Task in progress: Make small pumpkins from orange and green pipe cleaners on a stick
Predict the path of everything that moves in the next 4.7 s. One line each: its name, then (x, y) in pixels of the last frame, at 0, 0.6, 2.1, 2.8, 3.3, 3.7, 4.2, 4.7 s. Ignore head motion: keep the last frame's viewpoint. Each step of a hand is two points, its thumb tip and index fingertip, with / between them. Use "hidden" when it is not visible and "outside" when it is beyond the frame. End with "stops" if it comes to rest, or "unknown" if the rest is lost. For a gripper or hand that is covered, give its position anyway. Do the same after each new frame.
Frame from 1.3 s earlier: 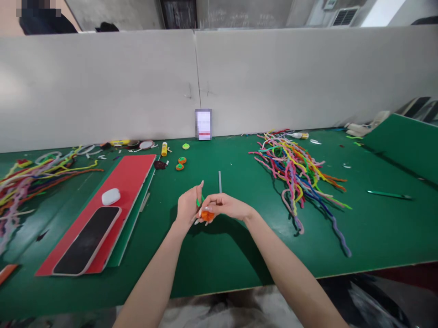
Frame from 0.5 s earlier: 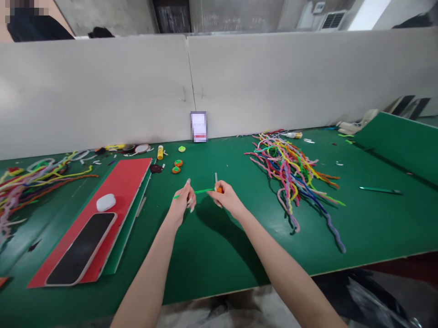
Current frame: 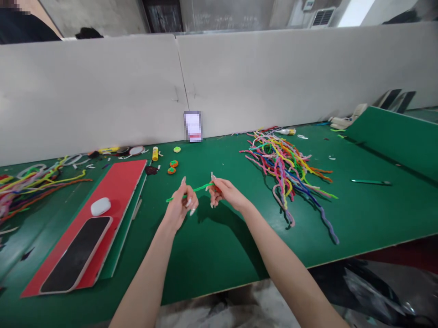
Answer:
orange pipe-cleaner pumpkin with long green stem: (211, 186) (215, 184) (210, 188) (205, 193) (208, 190) (207, 188) (205, 191) (202, 193)
left hand: (186, 183)/(188, 201) (211, 197)/(215, 203) (207, 195)/(210, 203) (202, 189)/(208, 192) (200, 188)/(202, 188) (209, 192)/(205, 181) (210, 194)/(207, 189) (209, 194)/(204, 188)
right hand: (214, 179)/(210, 190) (217, 176)/(215, 183) (213, 177)/(200, 184) (206, 186)/(192, 182) (212, 179)/(197, 176) (214, 176)/(198, 174) (214, 177)/(200, 170) (208, 184)/(197, 176)

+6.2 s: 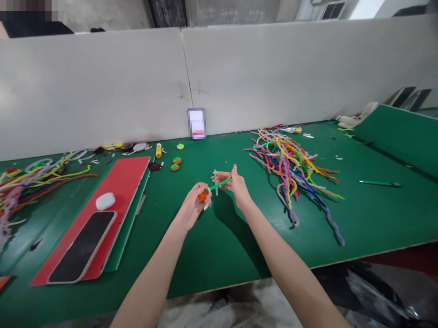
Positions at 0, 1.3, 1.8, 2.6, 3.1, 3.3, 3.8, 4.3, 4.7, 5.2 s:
orange pipe-cleaner pumpkin with long green stem: (204, 195) (208, 190) (220, 193) (217, 186) (216, 188) (215, 188) (216, 187) (219, 199) (214, 201) (205, 196)
left hand: (205, 186)/(207, 189) (203, 185)/(212, 190) (216, 191)/(226, 195) (220, 195)/(225, 191) (215, 190)/(221, 194) (214, 190)/(221, 191) (210, 187)/(221, 190) (217, 193)/(224, 201) (210, 189)/(220, 203) (215, 194)/(215, 181)
right hand: (236, 165)/(217, 174) (227, 171)/(221, 186) (234, 169)/(230, 183) (229, 172)/(225, 185) (227, 173)/(223, 187) (227, 173)/(224, 187) (228, 173)/(224, 186) (231, 171)/(227, 184) (231, 170)/(227, 183) (244, 161)/(231, 176)

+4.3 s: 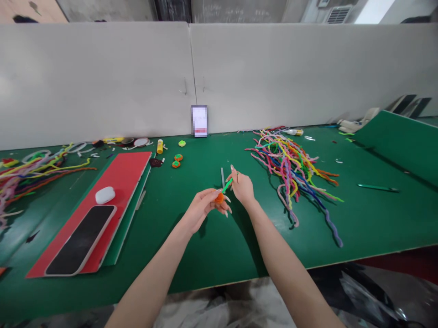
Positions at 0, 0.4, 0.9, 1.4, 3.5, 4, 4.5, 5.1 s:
orange pipe-cleaner pumpkin with long green stem: (220, 197) (215, 198) (206, 193) (205, 187) (205, 196) (214, 198) stops
left hand: (219, 190)/(226, 199) (212, 186)/(222, 201) (216, 192)/(217, 179) (209, 187)/(210, 174) (207, 189)/(207, 197) (209, 188)/(216, 199) (213, 188)/(213, 207) (214, 189)/(215, 203)
right hand: (233, 169)/(228, 182) (233, 169)/(228, 181) (247, 160)/(233, 174) (209, 182)/(206, 195) (205, 194)/(200, 188) (207, 197)/(206, 183) stops

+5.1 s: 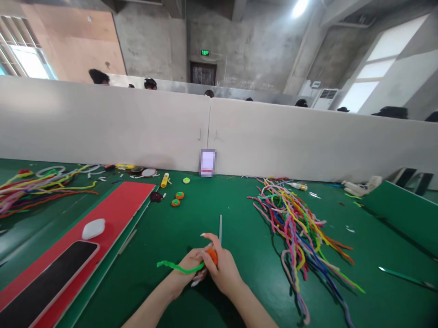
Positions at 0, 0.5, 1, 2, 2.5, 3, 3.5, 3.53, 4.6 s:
orange pipe-cleaner pumpkin with long green stem: (211, 257) (212, 260) (211, 257) (211, 256) (223, 242) (223, 241) (224, 240) (224, 241) (209, 249)
left hand: (211, 246)/(210, 263) (212, 244)/(213, 256) (212, 246)/(215, 253) (211, 244)/(215, 250) (214, 247)/(213, 241) (207, 239)/(203, 257) (211, 250)/(209, 267) (211, 250)/(208, 267) (201, 237)/(202, 244)
right hand: (203, 252)/(203, 237) (201, 258)/(198, 250) (202, 254)/(202, 245) (202, 254)/(201, 249) (217, 234)/(217, 243) (219, 230)/(222, 236) (222, 228)/(218, 229) (221, 228)/(217, 230) (214, 235)/(202, 244)

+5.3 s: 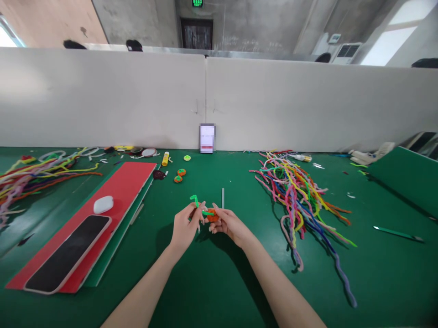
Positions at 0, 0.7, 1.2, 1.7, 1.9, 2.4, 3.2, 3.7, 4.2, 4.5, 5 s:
left hand: (203, 208)/(205, 210) (203, 207)/(203, 210) (206, 209)/(204, 205) (204, 210)/(205, 207) (205, 210)/(207, 209) (205, 210)/(206, 204) (204, 209)/(204, 202) (203, 208)/(203, 201) (207, 210)/(205, 205) stops
right hand: (215, 205)/(206, 214) (215, 207)/(206, 209) (215, 204)/(211, 215) (212, 210)/(213, 217) (213, 209)/(211, 216) (213, 209)/(214, 218) (210, 211)/(213, 220) (213, 208)/(210, 218) (212, 210)/(210, 218) (210, 212)/(209, 221) (211, 213)/(209, 222)

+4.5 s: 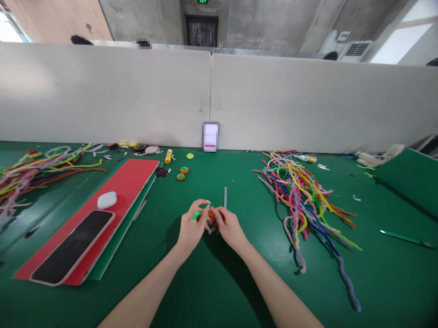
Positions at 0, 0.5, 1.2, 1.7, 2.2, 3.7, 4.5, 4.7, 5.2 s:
left hand: (209, 208)/(208, 204) (209, 208)/(209, 205) (210, 207)/(207, 203) (211, 207)/(208, 203) (211, 207)/(208, 204) (207, 203)/(207, 198) (211, 210)/(215, 210) (212, 211)/(215, 212) (210, 208)/(209, 204)

